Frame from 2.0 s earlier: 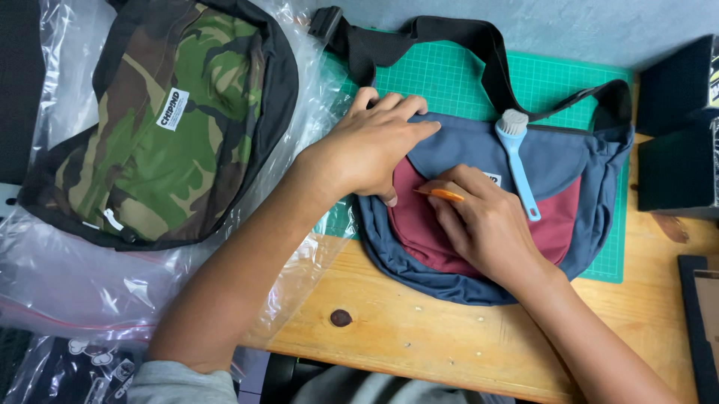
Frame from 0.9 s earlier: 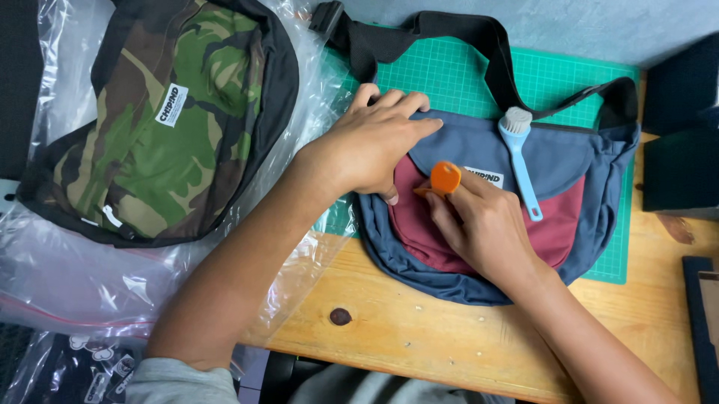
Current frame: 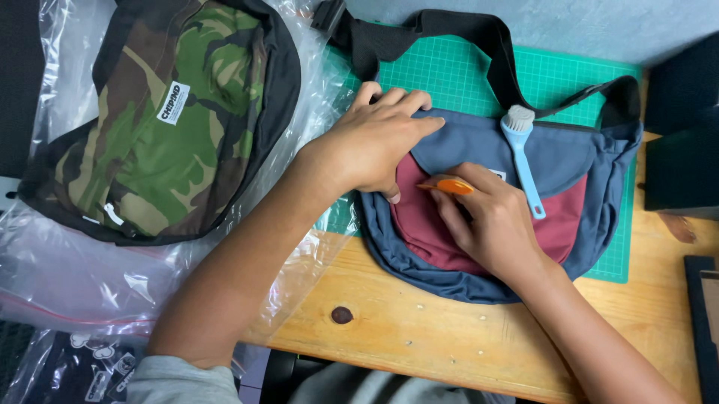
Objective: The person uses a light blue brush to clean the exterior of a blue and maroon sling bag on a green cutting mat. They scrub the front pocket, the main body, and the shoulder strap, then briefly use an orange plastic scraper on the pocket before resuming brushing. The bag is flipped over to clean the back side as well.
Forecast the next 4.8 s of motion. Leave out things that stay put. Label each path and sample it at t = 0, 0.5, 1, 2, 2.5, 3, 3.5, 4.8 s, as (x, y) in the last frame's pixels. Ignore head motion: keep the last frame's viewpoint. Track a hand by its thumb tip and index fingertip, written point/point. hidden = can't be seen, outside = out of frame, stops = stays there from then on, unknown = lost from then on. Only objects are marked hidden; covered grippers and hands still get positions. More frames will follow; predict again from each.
blue and maroon sling bag: (494, 202) (490, 203) (486, 205) (488, 206) (477, 204) (460, 197) (455, 188) (418, 205)
light blue brush: (522, 160) (522, 160) (522, 160) (522, 160) (516, 170) (642, 204) (611, 153) (542, 228)
orange plastic scraper: (448, 186) (577, 154) (545, 153) (670, 165) (690, 178) stops
left hand: (390, 207)/(425, 137) (390, 207)/(439, 123) (389, 208)/(438, 127) (461, 188)/(478, 158) (449, 220)/(481, 185) (458, 213)/(482, 140) (456, 220)/(534, 192) (497, 184)/(484, 190)
right hand: (432, 184)/(435, 200) (526, 162)/(514, 155) (500, 160)/(498, 148) (664, 181)/(669, 160) (509, 206)/(516, 155) (623, 206)/(626, 203) (597, 161)/(607, 156) (539, 222)/(538, 232)

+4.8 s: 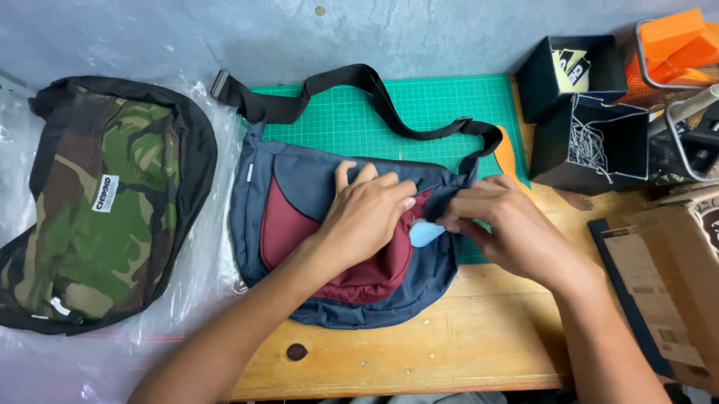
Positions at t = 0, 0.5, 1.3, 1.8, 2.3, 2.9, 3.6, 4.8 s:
blue and maroon sling bag: (348, 233) (350, 233) (349, 234) (347, 233) (351, 224) (353, 215) stops
light blue brush: (440, 229) (495, 152) (453, 230) (447, 259) (485, 232) (433, 274) (473, 254) (503, 211)
left hand: (409, 199)/(402, 207) (407, 199)/(399, 207) (408, 199)/(398, 207) (412, 205)/(399, 204) (384, 265)/(378, 258) (389, 249)/(373, 248) (387, 255)/(373, 254) (399, 270)/(375, 259)
right hand: (449, 224)/(449, 233) (516, 150)/(498, 161) (470, 229)/(456, 237) (445, 263)/(443, 263) (491, 234)/(490, 236) (453, 273)/(443, 280) (500, 252)/(494, 258) (506, 213)/(506, 217)

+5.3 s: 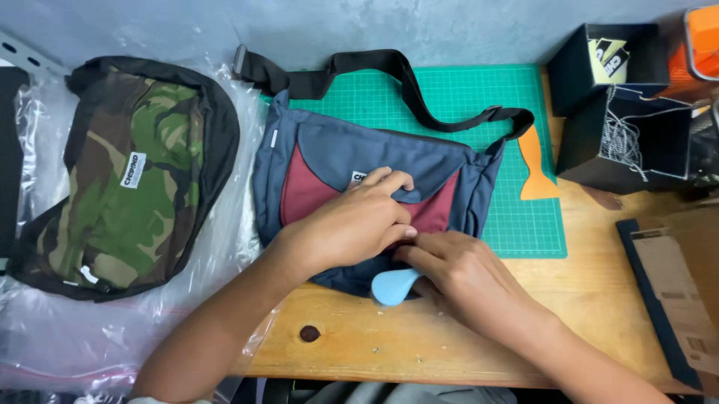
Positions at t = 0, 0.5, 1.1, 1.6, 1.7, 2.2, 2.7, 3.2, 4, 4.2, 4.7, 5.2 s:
blue and maroon sling bag: (373, 200) (378, 197) (383, 196) (372, 206) (370, 207) (372, 200) (377, 206) (377, 191) (395, 209) (414, 226) stops
light blue brush: (411, 278) (421, 280) (463, 288) (426, 271) (469, 236) (482, 172) (478, 179) (596, 143) (480, 198) (491, 198) (289, 138) (331, 208)
left hand: (412, 231)/(391, 241) (405, 222)/(384, 240) (394, 255)/(390, 243) (386, 290)/(398, 232) (384, 291)/(399, 230) (405, 267)/(397, 231) (438, 253)/(402, 225) (472, 158)/(449, 156) (317, 252)/(280, 214) (335, 273)/(302, 232) (337, 292)/(321, 268) (348, 291)/(320, 267)
right hand: (416, 275)/(398, 258) (453, 278)/(432, 268) (470, 288)/(439, 287) (422, 278)/(410, 259) (470, 245)/(465, 228) (460, 184)/(480, 155) (476, 196)/(493, 167) (556, 140)/(591, 106) (473, 215)/(469, 179) (479, 221)/(484, 186) (301, 135)/(307, 137) (338, 211)/(335, 212)

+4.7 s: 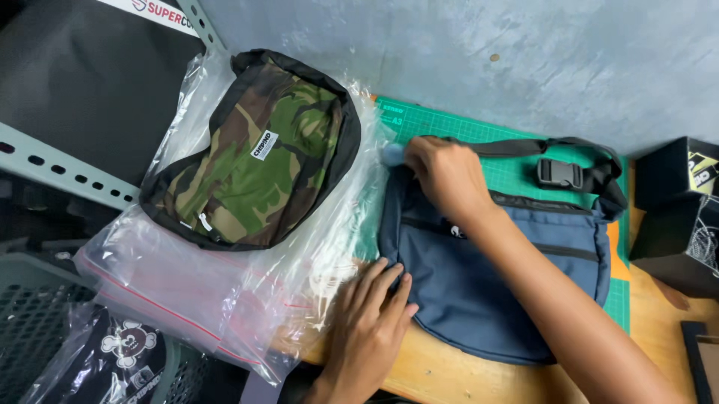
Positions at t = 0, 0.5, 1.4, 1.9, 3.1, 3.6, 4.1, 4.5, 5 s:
light blue brush: (401, 158) (427, 229) (469, 222) (459, 204) (456, 235) (462, 216) (435, 226) (469, 266) (499, 272)
left hand: (416, 305)/(410, 279) (425, 308)/(409, 278) (407, 209)/(383, 194) (384, 191)/(384, 199) (409, 231)/(372, 240) (396, 242)/(380, 256) (389, 244)/(377, 256) (394, 247)/(371, 250) (409, 287)/(405, 257)
right hand: (412, 159)/(417, 162) (432, 233)/(428, 234) (470, 230)/(468, 215) (466, 214)/(462, 202) (440, 264)/(455, 225) (457, 238)/(462, 208) (440, 230)/(434, 227) (470, 266)/(463, 260) (509, 284)/(499, 274)

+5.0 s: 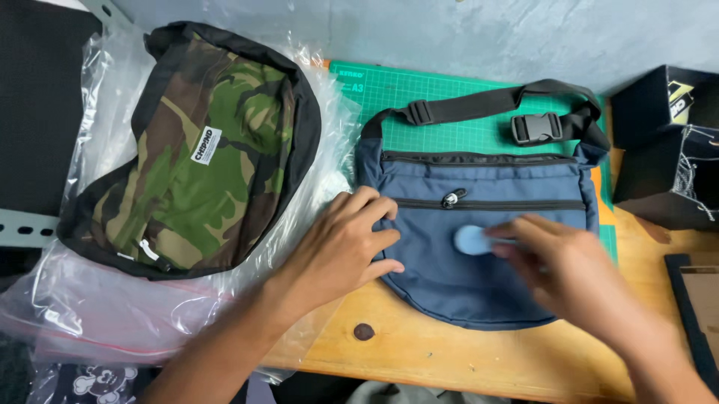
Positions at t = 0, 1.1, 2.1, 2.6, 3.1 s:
blue and maroon sling bag: (479, 236) (477, 234) (482, 232) (460, 226) (463, 234)
light blue brush: (490, 240) (521, 192) (502, 239) (581, 242) (626, 234)
left hand: (398, 272)/(390, 242) (403, 261)/(401, 205) (421, 277)/(398, 198) (387, 272)/(384, 182) (448, 258)/(455, 190)
right hand: (502, 251)/(490, 242) (539, 206)/(526, 192) (511, 246)/(501, 240) (597, 247)/(581, 235) (625, 246)/(624, 225)

